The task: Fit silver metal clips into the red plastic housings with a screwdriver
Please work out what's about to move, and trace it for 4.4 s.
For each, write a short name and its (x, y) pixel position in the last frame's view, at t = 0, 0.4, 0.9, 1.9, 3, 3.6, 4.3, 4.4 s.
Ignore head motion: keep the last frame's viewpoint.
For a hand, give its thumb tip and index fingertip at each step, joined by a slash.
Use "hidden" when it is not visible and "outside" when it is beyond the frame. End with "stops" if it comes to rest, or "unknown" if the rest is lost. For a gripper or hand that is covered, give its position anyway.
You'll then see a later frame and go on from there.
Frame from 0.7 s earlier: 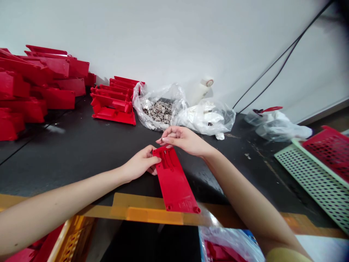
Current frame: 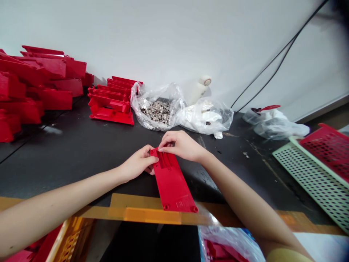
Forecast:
red plastic housing: (172, 182) (173, 182) (174, 178) (191, 198) (186, 181) stops
purple-handled screwdriver: (188, 145) (188, 145) (188, 145) (186, 142) (188, 158) (183, 161) stops
small silver metal clip: (158, 150) (158, 151) (159, 152) (165, 179) (167, 171) stops
left hand: (160, 158)/(157, 156) (160, 158)/(157, 156) (165, 158)/(155, 155) (163, 186)/(158, 195) (171, 183)/(164, 191) stops
right hand: (161, 150)/(159, 150) (161, 150)/(160, 152) (174, 136)/(172, 136) (185, 125)/(190, 128) (171, 145)/(182, 163) (182, 141)/(188, 159) (177, 146)/(186, 161) (176, 147)/(185, 161)

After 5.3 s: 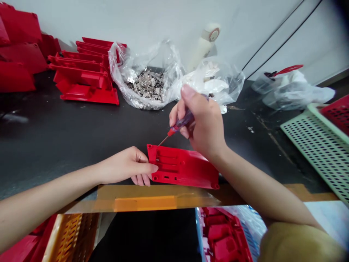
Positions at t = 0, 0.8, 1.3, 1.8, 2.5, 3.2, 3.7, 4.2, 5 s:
purple-handled screwdriver: (182, 124) (170, 135) (171, 133) (172, 135) (170, 136) (170, 136) (170, 137) (178, 140) (175, 146)
left hand: (165, 174)/(152, 183) (166, 166)/(149, 176) (167, 168)/(148, 177) (167, 167)/(148, 177) (164, 166)/(148, 176) (164, 168)/(147, 177) (165, 167)/(148, 177) (163, 175)/(151, 176) (161, 170)/(151, 176)
right hand: (177, 86)/(181, 125) (156, 115)/(180, 138) (163, 109)/(176, 136) (163, 110)/(173, 137) (158, 112)/(169, 140) (160, 110)/(172, 137) (155, 114)/(172, 141) (165, 116)/(176, 136) (167, 124)/(175, 144)

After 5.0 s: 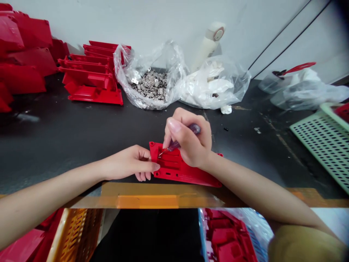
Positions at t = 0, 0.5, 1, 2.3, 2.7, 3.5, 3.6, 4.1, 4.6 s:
red plastic housing: (185, 168) (184, 170) (185, 165) (185, 162) (182, 168) (174, 152) (171, 163) (160, 171) (158, 170)
purple-handled screwdriver: (177, 143) (173, 146) (179, 137) (187, 137) (188, 143) (249, 144) (237, 139) (186, 149) (195, 168)
left hand: (163, 168)/(153, 174) (162, 168)/(152, 175) (165, 171)/(151, 175) (157, 148)/(153, 147) (155, 146)/(151, 144) (155, 167)/(157, 161) (156, 186)/(160, 180) (146, 190)/(151, 200) (144, 189)/(148, 199)
right hand: (169, 121)/(177, 142) (158, 128)/(172, 151) (171, 107)/(174, 134) (172, 146)/(180, 144) (173, 148)/(182, 148) (229, 138)/(221, 155) (268, 104)/(242, 135) (191, 151)/(178, 146) (189, 176)/(183, 172)

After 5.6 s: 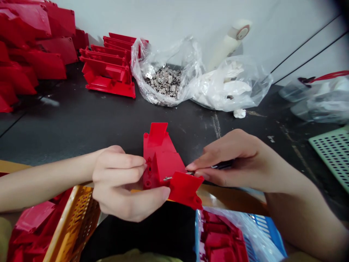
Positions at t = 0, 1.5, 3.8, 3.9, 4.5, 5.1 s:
red plastic housing: (168, 164) (169, 157) hidden hidden (165, 147) (168, 146)
purple-handled screwdriver: (203, 170) (208, 159) (202, 168) (209, 156) (199, 152) (196, 148)
left hand: (152, 181)/(155, 192) (162, 179)/(157, 186) unknown
right hand: (199, 180)/(186, 173) (197, 159)/(208, 161) (195, 170)/(207, 169) (201, 159)/(210, 160) (192, 158)/(194, 156) (191, 146)/(194, 150)

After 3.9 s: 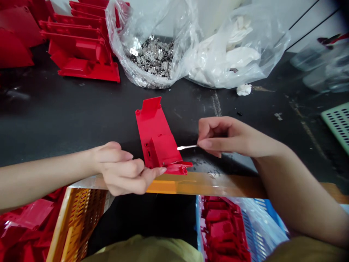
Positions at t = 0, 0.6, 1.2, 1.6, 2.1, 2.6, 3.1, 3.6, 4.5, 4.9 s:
purple-handled screwdriver: (206, 144) (195, 139) (191, 135) (192, 137) (187, 146) (183, 147) (181, 148) (180, 149) stops
right hand: (197, 149)/(208, 148) (187, 147)/(189, 144) (184, 133)/(189, 137) (184, 136)/(188, 140) (180, 151)/(178, 150) (177, 154)/(174, 153) (175, 154)/(174, 155) (175, 156)/(176, 154) (173, 154)/(179, 154) (170, 153)/(180, 153)

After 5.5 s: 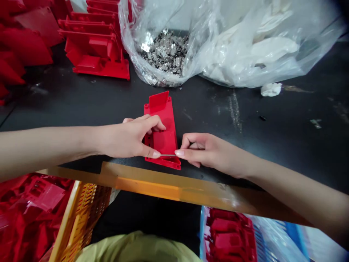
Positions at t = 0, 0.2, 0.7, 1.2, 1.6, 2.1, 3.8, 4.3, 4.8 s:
red plastic housing: (163, 133) (163, 133) (162, 132) (162, 131) (161, 131) (159, 133) (156, 138) stops
purple-handled screwdriver: (185, 153) (193, 147) (186, 151) (187, 151) (188, 150) (185, 153) (181, 165) (182, 164) (170, 159)
left hand: (160, 152)/(162, 132) (158, 145)/(166, 129) (158, 145)/(167, 130) (159, 145)/(166, 130) (159, 145)/(166, 131) (156, 148)/(164, 130) (155, 156)/(160, 136) stops
right hand: (172, 156)/(188, 156) (181, 147)/(193, 151) (178, 155)/(181, 161) (179, 153)/(181, 161) (180, 148)/(194, 161) (176, 148)/(195, 159) (171, 166)/(168, 171) (175, 164)/(182, 174) (172, 156)/(189, 173)

